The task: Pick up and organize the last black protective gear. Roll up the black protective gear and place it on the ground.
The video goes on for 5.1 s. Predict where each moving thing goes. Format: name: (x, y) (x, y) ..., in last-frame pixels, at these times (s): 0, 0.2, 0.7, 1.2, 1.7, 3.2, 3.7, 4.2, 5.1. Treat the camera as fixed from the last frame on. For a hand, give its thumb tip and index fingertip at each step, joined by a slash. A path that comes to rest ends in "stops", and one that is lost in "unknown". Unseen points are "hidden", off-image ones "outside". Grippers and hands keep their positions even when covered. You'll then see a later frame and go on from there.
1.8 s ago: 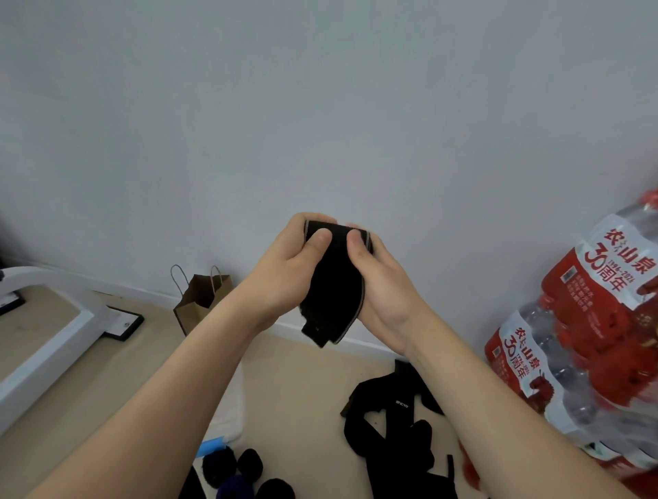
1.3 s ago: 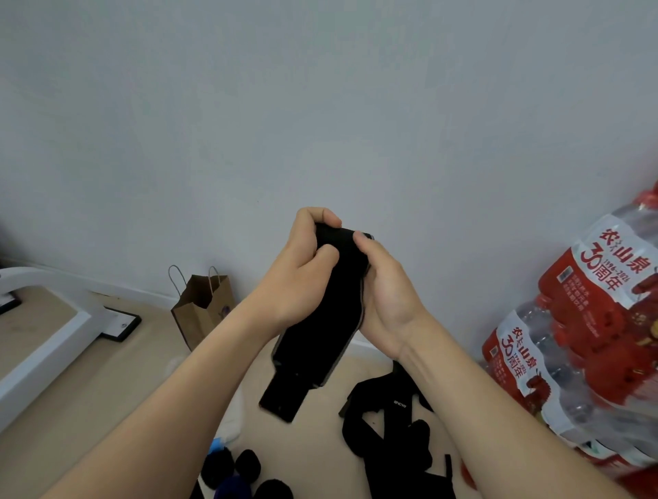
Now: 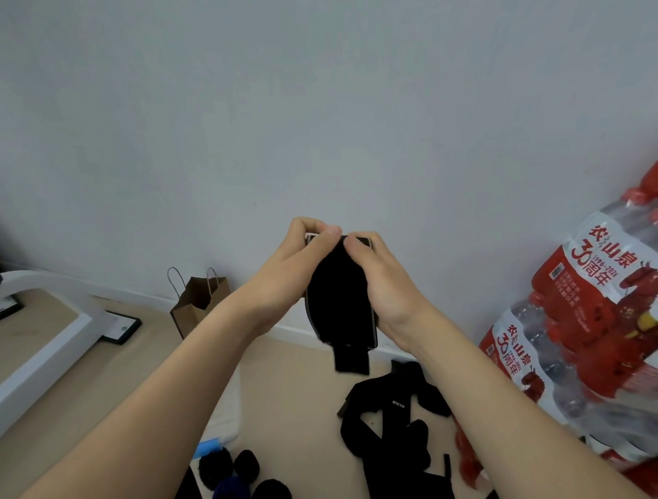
black wrist wrap with grey edging: (339, 293) (330, 288) (335, 278) (324, 262) (350, 268) outside outside outside outside
black wrist wrap with yellow XUEYING logo: (411, 458) (411, 458) (411, 458) (411, 458) (411, 458) (411, 458) (411, 458) (411, 458) outside
left hand: (338, 234)/(335, 242) (329, 229)/(331, 253) (323, 245)/(326, 221) (312, 235)/(334, 245) (353, 261)/(339, 247) outside outside outside outside
right hand: (345, 237)/(338, 246) (339, 248)/(339, 225) (338, 242)/(346, 217) (346, 261)/(342, 245) (355, 248)/(340, 252) outside/(330, 494) outside outside/(396, 475) outside

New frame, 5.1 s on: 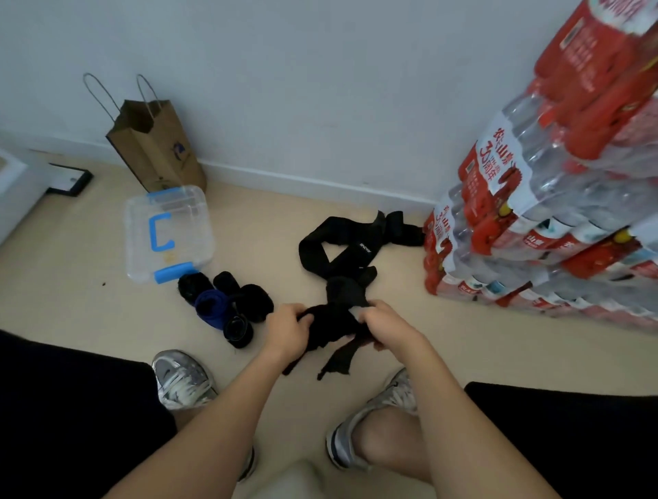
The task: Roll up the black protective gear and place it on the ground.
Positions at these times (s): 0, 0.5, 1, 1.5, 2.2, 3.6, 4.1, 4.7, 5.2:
black wrist wrap with yellow XUEYING logo: (344, 314) (392, 307) (354, 371) (332, 388) (259, 397) (277, 406) (287, 359) (297, 364) (297, 364)
black wrist wrap with white logo: (308, 334) (297, 354) (306, 330) (306, 330) (287, 329) (372, 338) (393, 315) (371, 329) (371, 329)
black wrist wrap with white logo: (339, 245) (339, 245) (339, 245) (339, 245) (339, 245) (339, 245) (339, 245) (344, 260) (343, 297)
black wrist wrap with yellow XUEYING logo: (406, 231) (406, 231) (406, 231) (406, 231) (406, 231) (406, 231) (406, 231) (411, 237) (399, 177)
left hand: (308, 314)/(311, 323) (311, 318)/(317, 320) (345, 324)/(347, 312) (331, 357)/(337, 382) (240, 369)/(243, 367) (279, 355)/(280, 368) (303, 280)/(296, 302) (337, 281)/(332, 271) (319, 295)/(326, 282)
right hand: (358, 318)/(358, 310) (382, 324)/(375, 291) (357, 348)/(338, 363) (332, 349)/(323, 345) (308, 335)/(300, 307) (325, 356)/(323, 321) (352, 287)/(354, 277) (384, 247)/(385, 220) (413, 163)/(417, 167)

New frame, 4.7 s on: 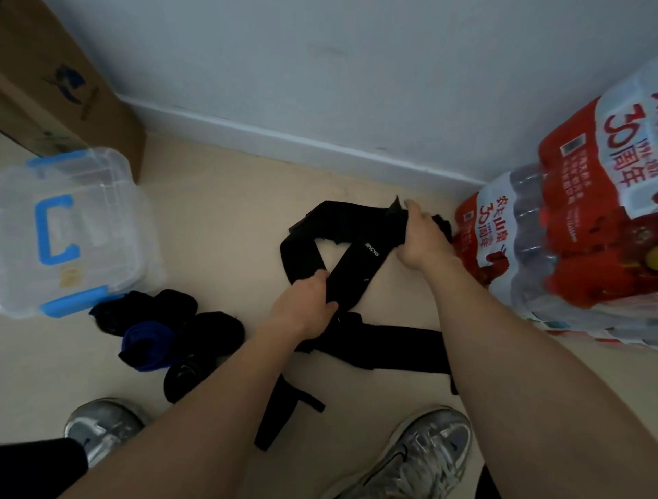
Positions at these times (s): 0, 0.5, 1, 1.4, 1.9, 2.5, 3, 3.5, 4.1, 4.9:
black wrist wrap with yellow XUEYING logo: (283, 403) (283, 403) (283, 403) (251, 379) (130, 230) (147, 163) (206, 21) (172, 60) (198, 79) (227, 52)
black wrist wrap with white logo: (344, 257) (341, 304) (363, 315) (348, 304) stops
black wrist wrap with yellow XUEYING logo: (437, 226) (443, 149) (422, 217) (299, 328) hidden (476, 20) hidden outside outside (319, 111)
left hand: (334, 301)/(328, 282) (308, 325)/(318, 301) (373, 363)/(356, 376) (280, 290)/(308, 359) unknown
right hand: (401, 246)/(406, 205) (480, 137)/(482, 142) (508, 209)/(563, 276) (395, 497)/(348, 448) unknown

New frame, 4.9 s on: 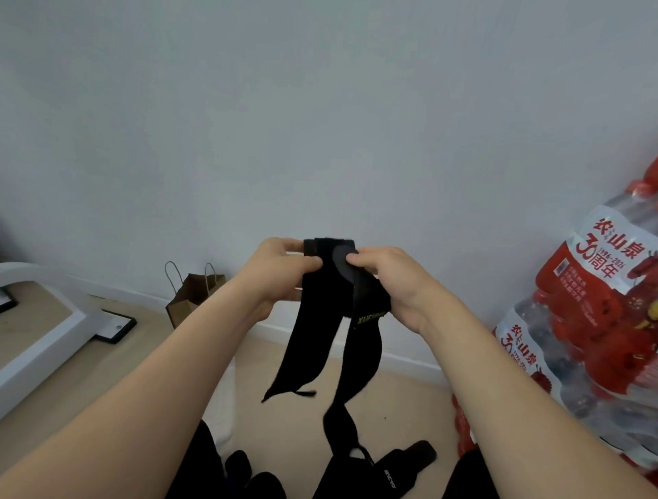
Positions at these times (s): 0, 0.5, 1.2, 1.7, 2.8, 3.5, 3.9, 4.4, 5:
black wrist wrap with yellow XUEYING logo: (317, 314) (322, 300) (320, 278) (314, 260) (324, 348) (315, 352) (322, 408) (324, 393) (306, 401)
black wrist wrap with yellow XUEYING logo: (360, 350) (359, 346) (365, 328) (348, 341) (359, 329) (378, 303) (350, 292) (337, 269) (325, 278)
left hand: (316, 264)/(321, 255) (294, 236)/(302, 241) (312, 253)/(321, 245) (314, 281)/(335, 231) (319, 274)/(344, 244) (319, 310)/(315, 314) (317, 297)/(310, 309) (321, 278)/(336, 276) (318, 257)/(322, 232)
right hand: (349, 261)/(338, 270) (335, 278)/(326, 286) (355, 271)/(341, 277) (347, 245)/(355, 251) (349, 242)/(341, 271) (356, 256)/(345, 251) (340, 264)/(334, 259) (343, 247)/(335, 240) (339, 260)/(339, 235)

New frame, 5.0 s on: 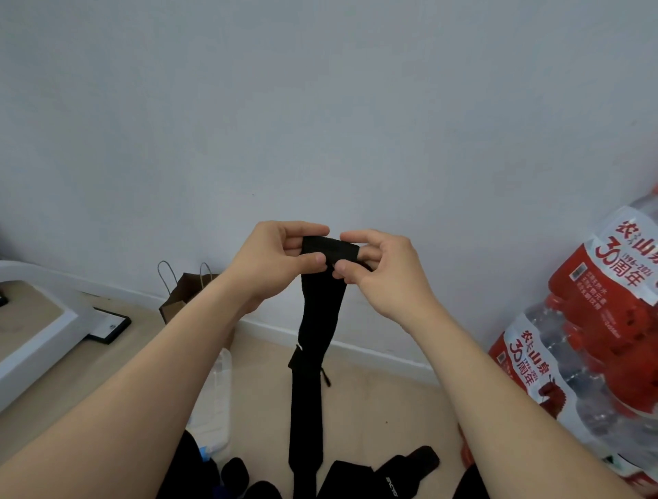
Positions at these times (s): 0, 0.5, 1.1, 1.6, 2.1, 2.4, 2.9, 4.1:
left hand: (320, 260)/(324, 234) (321, 238)/(329, 242) (321, 241)/(329, 235) (322, 248)/(321, 256) (324, 244)/(325, 252) (328, 249)/(337, 249) (315, 231)/(326, 231) (319, 237)/(323, 246)
right hand: (342, 264)/(342, 237) (347, 242)/(339, 233) (342, 248)/(342, 232) (334, 262)/(339, 255) (334, 260)/(339, 247) (344, 259)/(339, 253) (347, 240)/(336, 248) (339, 255)/(329, 242)

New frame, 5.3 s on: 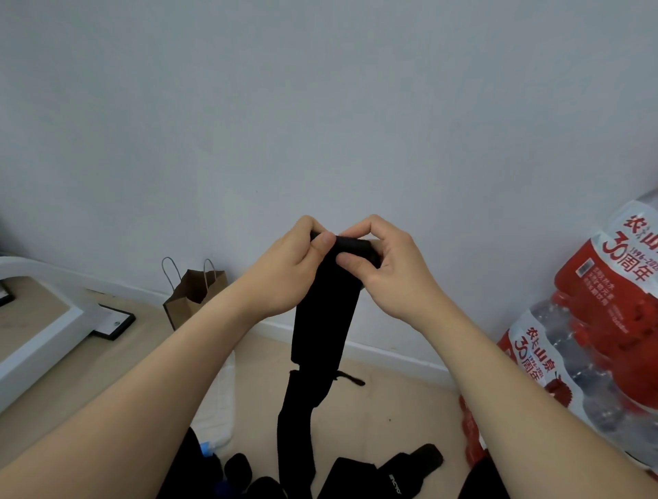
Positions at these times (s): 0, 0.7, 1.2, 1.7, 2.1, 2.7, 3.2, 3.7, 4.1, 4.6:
black wrist wrap with yellow XUEYING logo: (298, 427) (295, 425) (294, 421) (303, 408) (322, 413) (322, 413) (313, 397) (329, 386) (321, 385) (315, 351)
black wrist wrap with yellow XUEYING logo: (331, 276) (330, 268) (328, 267) (329, 251) (329, 257) (332, 266) (337, 255) (330, 249) (331, 253) (324, 230)
left hand: (328, 231)/(327, 248) (321, 225)/(330, 230) (330, 232)/(331, 237) (328, 249)/(329, 239) (330, 246)/(332, 239) (331, 253)/(339, 249) (332, 246)/(338, 243) (333, 248)/(333, 243) (337, 252)/(340, 250) (331, 247)/(328, 218)
right hand: (343, 255)/(343, 243) (342, 241)/(336, 229) (340, 254)/(336, 233) (339, 258)/(343, 236) (347, 251)/(350, 234) (359, 250)/(350, 240) (346, 254)/(358, 237) (347, 251)/(352, 234) (345, 263)/(354, 237) (330, 264)/(356, 228)

